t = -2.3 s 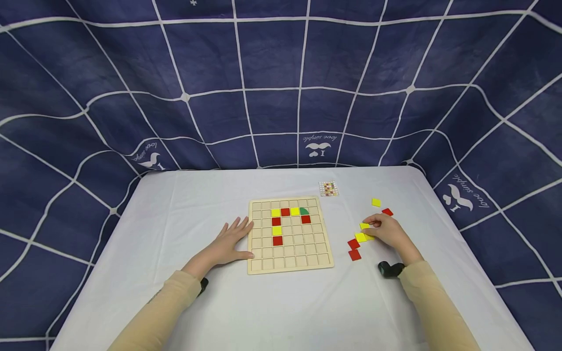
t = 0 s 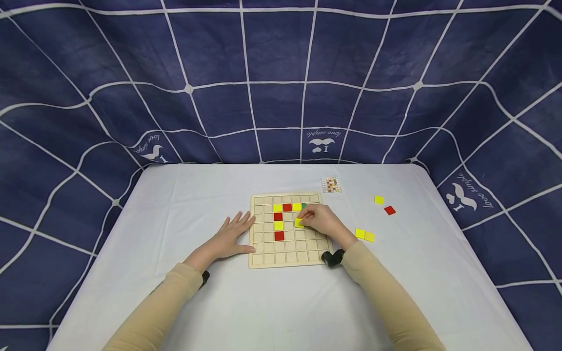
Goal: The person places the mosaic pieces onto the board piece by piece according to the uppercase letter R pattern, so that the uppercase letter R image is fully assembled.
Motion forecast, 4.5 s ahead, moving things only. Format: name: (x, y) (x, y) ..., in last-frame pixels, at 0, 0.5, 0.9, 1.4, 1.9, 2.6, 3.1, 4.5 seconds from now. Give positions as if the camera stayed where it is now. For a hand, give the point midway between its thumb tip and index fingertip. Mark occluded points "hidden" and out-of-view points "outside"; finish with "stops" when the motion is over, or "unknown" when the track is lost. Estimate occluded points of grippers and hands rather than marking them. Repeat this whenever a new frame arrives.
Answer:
red square tile: (390, 210) (390, 210) (390, 210) hidden hidden (388, 209) (368, 205) (289, 225)
right hand: (296, 223) (296, 225) (304, 217) (356, 203) (387, 206) (387, 213) (367, 209) (285, 225)

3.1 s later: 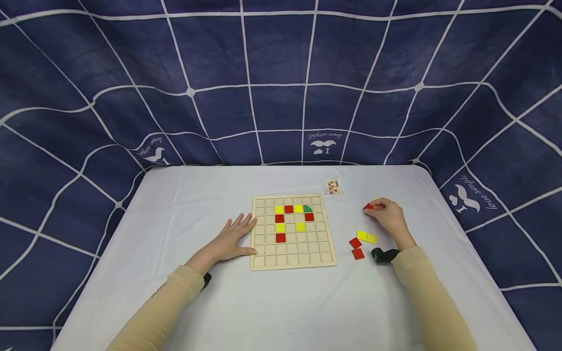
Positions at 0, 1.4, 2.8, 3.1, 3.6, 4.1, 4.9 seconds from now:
red square tile: (370, 207) (291, 226) stops
right hand: (368, 210) (287, 227) (350, 224) (357, 232) (357, 238) (358, 238) (353, 234)

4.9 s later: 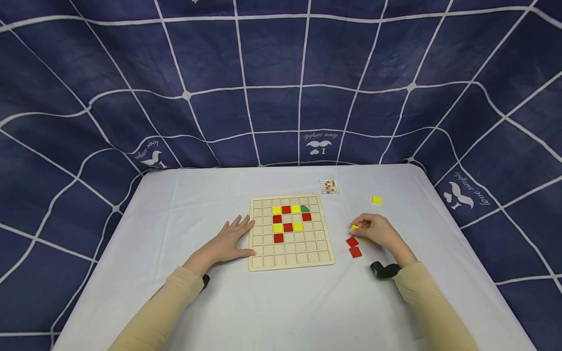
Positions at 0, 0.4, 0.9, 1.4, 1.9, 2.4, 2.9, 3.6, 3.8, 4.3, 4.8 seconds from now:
yellow square tile: (355, 227) (316, 231) (280, 245) stops
red square tile: (352, 242) (352, 242) (352, 242) (352, 242) (352, 242) (352, 242) (352, 242) (351, 239) (351, 238) (344, 229) (309, 226)
right hand: (350, 232) (315, 234) (277, 246) (274, 249) (275, 249) (320, 229) (346, 239) (346, 243) (346, 243) (338, 238) (301, 234)

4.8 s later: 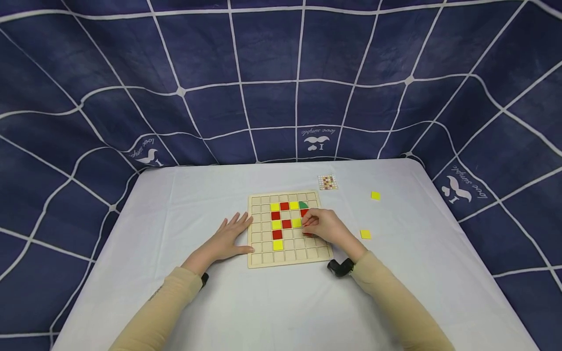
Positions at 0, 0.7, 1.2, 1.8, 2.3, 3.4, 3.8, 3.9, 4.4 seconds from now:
red square tile: (307, 222) (278, 253) stops
right hand: (299, 231) (273, 255) (271, 257) (271, 262) (272, 261) (336, 231) (356, 234) (358, 236) (359, 239)

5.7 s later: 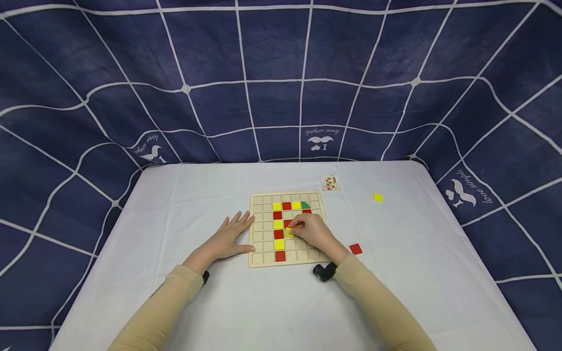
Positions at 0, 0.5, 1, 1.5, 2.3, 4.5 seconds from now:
red square tile: (356, 249) (356, 249) (356, 249) (356, 249) (356, 248) (301, 243)
right hand: (286, 234) (286, 234) (312, 222) (343, 232) (353, 252) (297, 246)

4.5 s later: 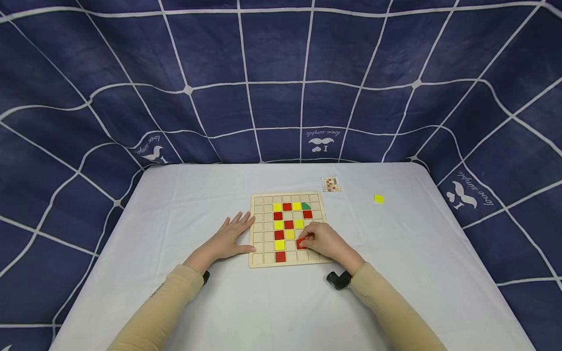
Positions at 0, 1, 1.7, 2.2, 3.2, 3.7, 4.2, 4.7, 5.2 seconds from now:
yellow square tile: (378, 198) hidden (377, 201) (371, 205) (312, 247) (314, 254) stops
right hand: (297, 246) (367, 203) (376, 203) (370, 207) (311, 249) (311, 255) (311, 254) (330, 228) unknown

